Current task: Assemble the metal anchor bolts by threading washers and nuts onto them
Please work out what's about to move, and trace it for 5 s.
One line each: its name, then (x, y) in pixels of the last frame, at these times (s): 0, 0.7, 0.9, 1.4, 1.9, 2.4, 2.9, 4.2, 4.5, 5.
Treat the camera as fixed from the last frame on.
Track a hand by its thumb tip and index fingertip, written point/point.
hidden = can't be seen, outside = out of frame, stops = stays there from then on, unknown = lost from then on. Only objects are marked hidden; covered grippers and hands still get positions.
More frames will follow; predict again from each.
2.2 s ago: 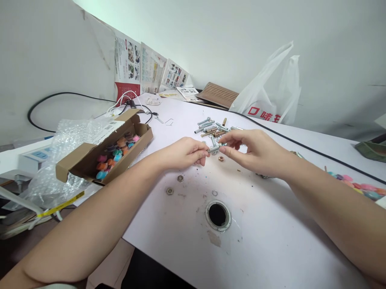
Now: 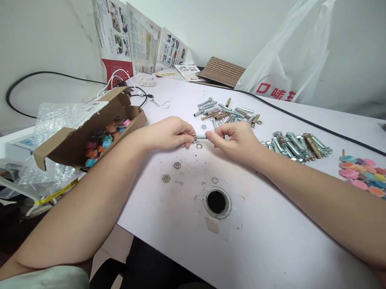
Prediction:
long silver anchor bolt: (201, 137) (201, 137) (200, 137) (200, 135) (199, 140) (197, 139) (198, 134) (195, 128) (192, 115) (190, 142)
left hand: (193, 142)/(191, 146) (195, 143)/(192, 147) (195, 142)/(191, 147) (203, 141)/(189, 151) (198, 148)/(185, 154) (198, 141)/(183, 150) (196, 129)/(178, 140) (194, 124)/(180, 136) (193, 118)/(187, 130) (195, 154)/(198, 149)
right hand: (207, 135)/(215, 146) (207, 135)/(208, 136) (207, 138)/(207, 139) (215, 136)/(207, 133) (209, 137)/(212, 147) (205, 141)/(208, 145) (205, 148)/(207, 124) (210, 137)/(207, 132) (202, 152)/(203, 148) (213, 138)/(213, 140)

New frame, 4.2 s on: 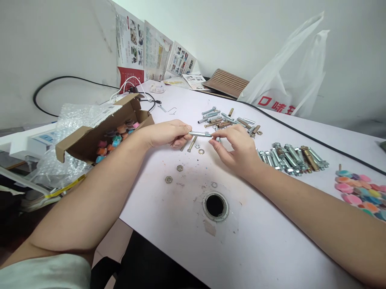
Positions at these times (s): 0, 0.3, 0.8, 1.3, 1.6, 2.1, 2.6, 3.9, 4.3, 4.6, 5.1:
long silver anchor bolt: (200, 134) (198, 123) (194, 147) (196, 189) (194, 180) (190, 167) (188, 155) (203, 155) stops
silver hex nut: (215, 136) hidden hidden hidden hidden hidden hidden hidden hidden hidden (210, 154)
thin silver washer: (214, 184) (214, 184) (214, 184) (214, 184) (214, 184) (214, 184) (214, 184) (214, 186) (206, 151) stops
left hand: (199, 130)/(185, 140) (199, 125)/(192, 135) (198, 158)/(201, 153) (192, 160)/(201, 162) (217, 215)/(211, 189) (211, 181)/(208, 188) (189, 165)/(192, 166) (206, 172)/(204, 166) stops
right hand: (212, 143)/(210, 138) (204, 157)/(205, 153) (215, 145)/(216, 146) (204, 150)/(207, 153) (214, 141)/(218, 146) (211, 143)/(214, 147) (205, 147)/(210, 151) (218, 188)/(221, 191) (206, 151)/(212, 161) (210, 147)/(216, 158) (211, 156)/(212, 155)

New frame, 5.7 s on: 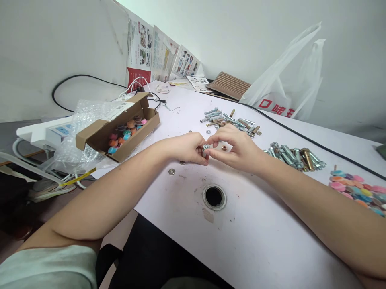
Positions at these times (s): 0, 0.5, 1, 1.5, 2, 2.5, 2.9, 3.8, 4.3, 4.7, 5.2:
long silver anchor bolt: (204, 149) (205, 150) (210, 146) (210, 139) stops
silver hex nut: (206, 147) (206, 148) (217, 146) stops
left hand: (207, 165)/(202, 161) (208, 165)/(201, 162) (206, 152)/(199, 155) (207, 134)/(197, 144) (209, 134)/(197, 144) stops
right hand: (207, 152)/(208, 148) (210, 152)/(211, 144) (217, 150)/(216, 146) (217, 144)/(216, 142) (218, 142)/(217, 142) (217, 143)/(219, 143) (218, 144)/(218, 142) (216, 145)/(218, 141) (220, 140)/(219, 146) (218, 144)/(218, 144) (215, 144)/(220, 148)

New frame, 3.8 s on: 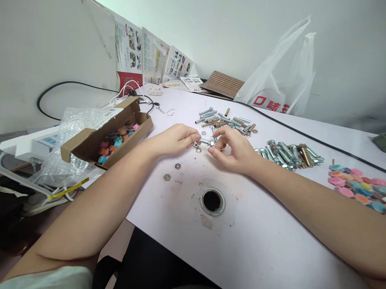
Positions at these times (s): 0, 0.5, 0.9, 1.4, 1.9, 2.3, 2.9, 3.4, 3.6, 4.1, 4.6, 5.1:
short silver anchor bolt: hidden hidden hidden hidden hidden (214, 134) (214, 134) (214, 134) (214, 134) (213, 133) (201, 140) (181, 122)
left hand: (203, 138)/(191, 148) (203, 138)/(196, 148) (203, 139)/(195, 148) (204, 139)/(193, 149) (208, 144)/(199, 154) (207, 133)/(205, 138) (203, 142)/(199, 146) (199, 141)/(197, 144) (195, 137)/(194, 140) (195, 137)/(193, 141) (201, 149)/(207, 141) (186, 128)/(183, 131)
right hand: (211, 147)/(213, 143) (215, 143)/(215, 148) (213, 146)/(214, 146) (210, 147)/(215, 150) (206, 151)/(208, 152) unknown

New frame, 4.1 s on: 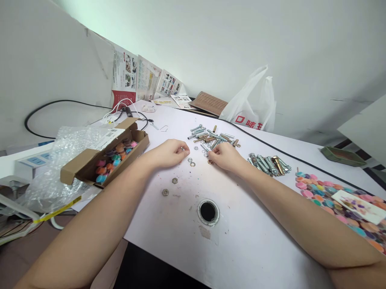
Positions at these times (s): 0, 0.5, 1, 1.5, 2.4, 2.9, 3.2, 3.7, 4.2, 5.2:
short silver anchor bolt: (206, 149) (197, 155) (178, 139) (182, 148) (184, 150) stops
silver metal sleeve: hidden hidden hidden hidden hidden hidden (217, 132) (186, 137) (188, 142) hidden
left hand: (191, 153)/(189, 156) (197, 164)/(201, 156) (183, 145)/(180, 147) (186, 155)/(186, 153) (185, 158)/(188, 151) (188, 160)/(190, 154) (187, 162)/(188, 157) (185, 161)/(186, 158) (186, 161)/(187, 157) (181, 156)/(194, 150)
right hand: (212, 154)/(214, 163) (202, 155)/(200, 157) (198, 148)/(199, 148) (189, 162)/(189, 161) (234, 143)/(232, 140) (229, 144)/(232, 144) (216, 131)/(219, 128) (189, 145)/(188, 139) (188, 148)/(187, 141) (186, 160)/(186, 158)

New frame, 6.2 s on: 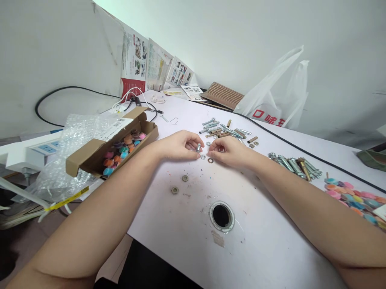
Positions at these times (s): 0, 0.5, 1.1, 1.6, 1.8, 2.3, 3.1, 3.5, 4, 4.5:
left hand: (200, 158)/(204, 151) (202, 156)/(204, 150) (201, 156)/(201, 155) (201, 157)/(202, 156) (201, 157)/(201, 156) (198, 159)/(203, 152) (187, 118)/(192, 128) stops
right hand: (209, 155)/(211, 156) (226, 136)/(226, 138) (230, 146)/(227, 144) (222, 143)/(224, 144) (223, 144)/(224, 144) (224, 143)/(226, 144) (237, 132)/(238, 131) (237, 138)/(236, 135) (245, 145)/(245, 146) (247, 146)/(253, 147)

